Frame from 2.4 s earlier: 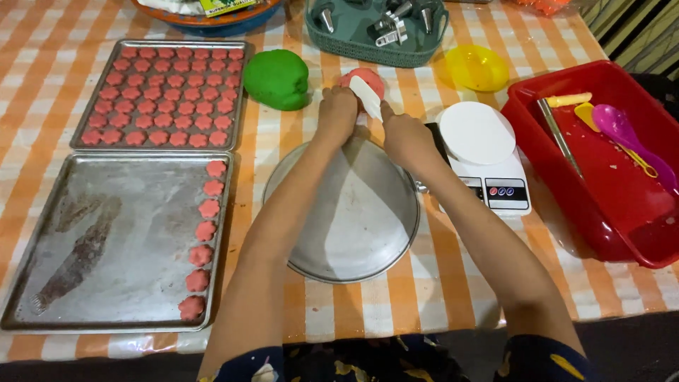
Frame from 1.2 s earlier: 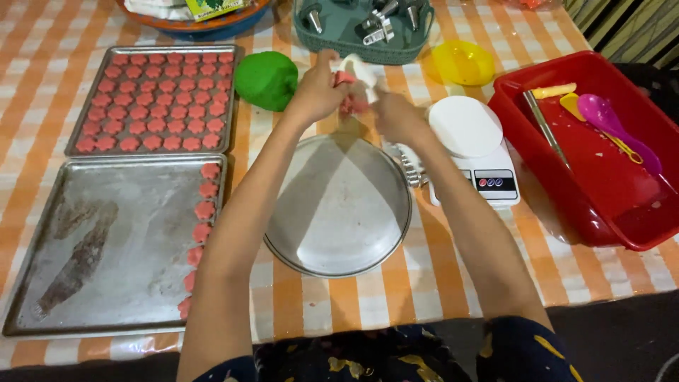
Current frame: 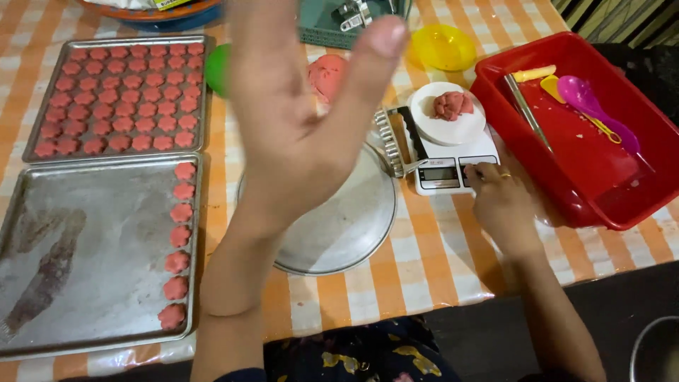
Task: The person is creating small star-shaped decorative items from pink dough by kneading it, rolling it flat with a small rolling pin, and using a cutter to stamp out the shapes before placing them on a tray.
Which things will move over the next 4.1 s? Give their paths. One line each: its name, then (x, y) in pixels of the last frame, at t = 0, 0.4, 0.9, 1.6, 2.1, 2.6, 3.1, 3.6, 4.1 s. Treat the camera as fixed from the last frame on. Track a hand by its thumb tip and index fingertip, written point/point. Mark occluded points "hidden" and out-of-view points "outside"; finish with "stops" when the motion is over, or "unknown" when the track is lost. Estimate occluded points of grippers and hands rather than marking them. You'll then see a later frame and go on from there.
small pink dough portion: (453, 105) (453, 105) (453, 105) (425, 122) (372, 143) (340, 122) (354, 148) (363, 119) (388, 131)
right hand: (489, 190)/(472, 167) (490, 186)/(473, 173) (449, 130)/(458, 100) (411, 99)/(400, 70) (421, 99)/(386, 130) (420, 52)/(385, 45) (406, 138)/(374, 138) (449, 83)/(402, 85) (440, 76)/(393, 110)

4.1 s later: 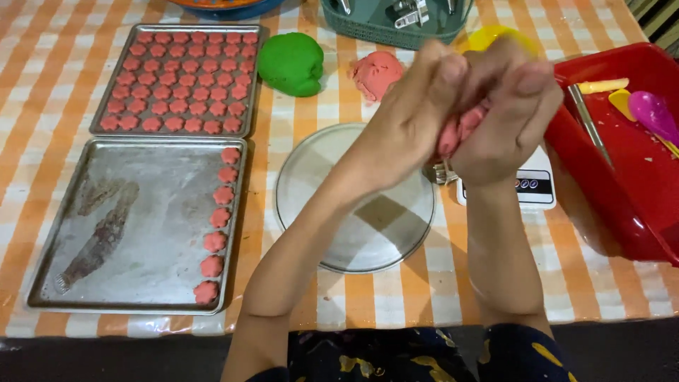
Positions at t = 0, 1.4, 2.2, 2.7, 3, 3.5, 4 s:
small pink dough portion: (460, 129) (423, 116) (426, 90) (430, 128) (416, 126) (432, 96) (440, 117)
left hand: (456, 66)/(453, 92) (416, 41)/(437, 72) (399, 27)/(400, 46) (416, 34)/(431, 78) (384, 56)/outside (479, 88)/(430, 106) (423, 43)/(432, 81)
right hand: (530, 75)/(461, 109) (438, 48)/outside (458, 69)/(462, 42) (493, 55)/(446, 113) (450, 60)/(412, 63) (503, 69)/(466, 93) (500, 88)/(441, 110)

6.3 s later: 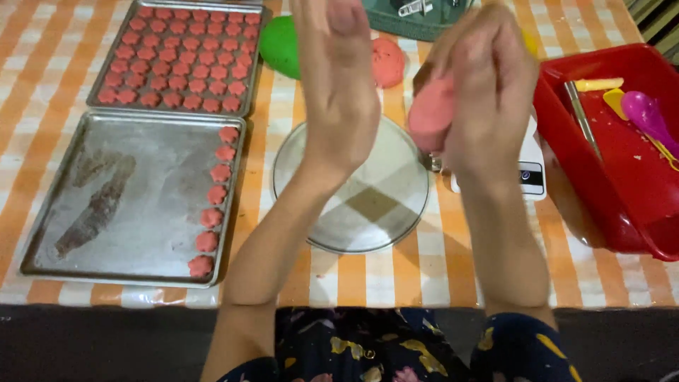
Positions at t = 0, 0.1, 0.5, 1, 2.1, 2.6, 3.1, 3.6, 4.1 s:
small pink dough portion: (433, 111) (409, 115) (381, 132) (361, 144) hidden hidden hidden (358, 154) (379, 165)
right hand: (464, 35)/(440, 69) (414, 51)/(422, 89) (341, 135)/(329, 111) (340, 129)/(343, 108) (338, 176)/(331, 135) (299, 191)/(291, 152) (280, 165)/(280, 125) (307, 132)/(313, 98) (364, 141)/(363, 111)

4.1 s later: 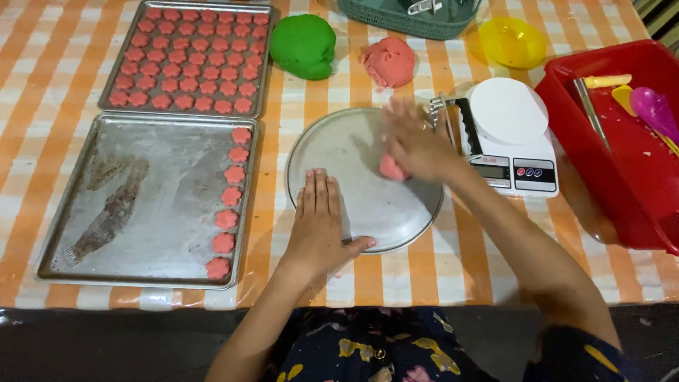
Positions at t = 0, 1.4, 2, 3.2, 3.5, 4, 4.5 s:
small pink dough portion: (393, 166) hidden (370, 169) stops
steel rolling pin: (593, 116) (593, 116) (593, 116) (593, 116) (593, 116) (636, 112) outside
left hand: (375, 242)/(330, 183) (376, 246)/(332, 187) (378, 243)/(332, 182) (378, 239)/(334, 177) (379, 238)/(334, 176) (372, 231)/(348, 182) (352, 222)/(332, 166)
right hand: (379, 141)/(376, 112) (323, 175)/(317, 151) (369, 153)/(369, 157) (576, 92)/(574, 89) (633, 172)/(612, 163) (621, 177)/(592, 176) (652, 119)/(648, 116)

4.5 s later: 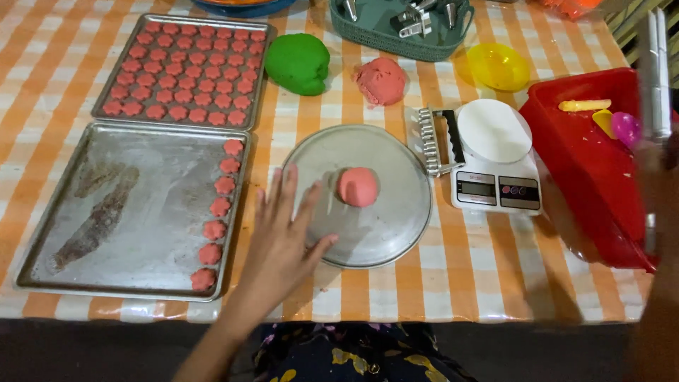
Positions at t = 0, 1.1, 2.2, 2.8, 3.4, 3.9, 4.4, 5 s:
steel rolling pin: (656, 133) (364, 180) (367, 205) (364, 181) (360, 167) (364, 192) (365, 199) (358, 167)
metal roller cutter with black handle: (440, 141) (440, 141) (440, 141) (440, 141) (441, 124) (442, 132) stops
left hand: (338, 236)/(320, 181) (347, 176)/(327, 154) (338, 236)/(331, 192) (343, 166)/(331, 147) (331, 132)/(323, 122) (335, 185)/(332, 160) (340, 200)/(332, 169) (330, 117)/(319, 105)
right hand: (626, 142)/(624, 140) (375, 167)/(380, 144) (385, 223)/(382, 185) (368, 158)/(374, 135) (367, 133)/(373, 117) (375, 196)/(380, 162) (377, 204)/(378, 168) (364, 133)/(369, 112)

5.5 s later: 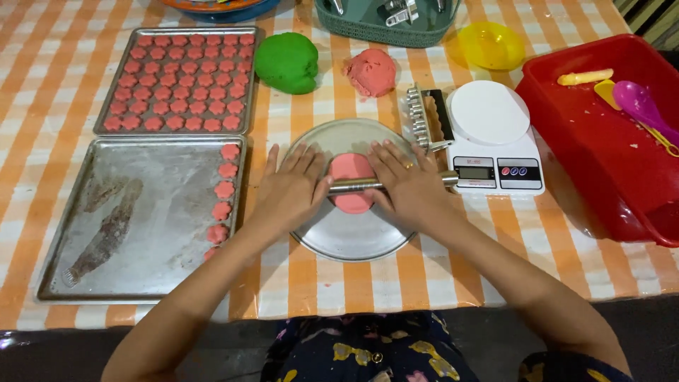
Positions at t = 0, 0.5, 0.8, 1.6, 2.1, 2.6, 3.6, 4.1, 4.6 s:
small pink dough portion: (351, 183) (351, 183) (354, 186) (353, 187) (359, 190) (374, 142) (363, 128) (359, 167) (358, 162)
steel rolling pin: (359, 185) (364, 211) (359, 232) (349, 250) (352, 252) (352, 252) (350, 252) (349, 250) (370, 179)
left hand: (332, 179)/(323, 158) (336, 192)/(340, 156) (352, 159)/(350, 158) (351, 160)/(355, 161) (353, 168)/(363, 163) (355, 127)/(369, 123) (343, 119)/(359, 109) (365, 207)/(367, 198) (340, 183)/(331, 169)
right hand: (367, 193)/(370, 158) (391, 222)/(376, 198) (389, 231)/(371, 216) (378, 244)/(364, 231) (379, 246)/(366, 235) (380, 246)/(366, 235) (377, 245)/(365, 235) (377, 244)/(365, 234) (397, 186)/(385, 168)

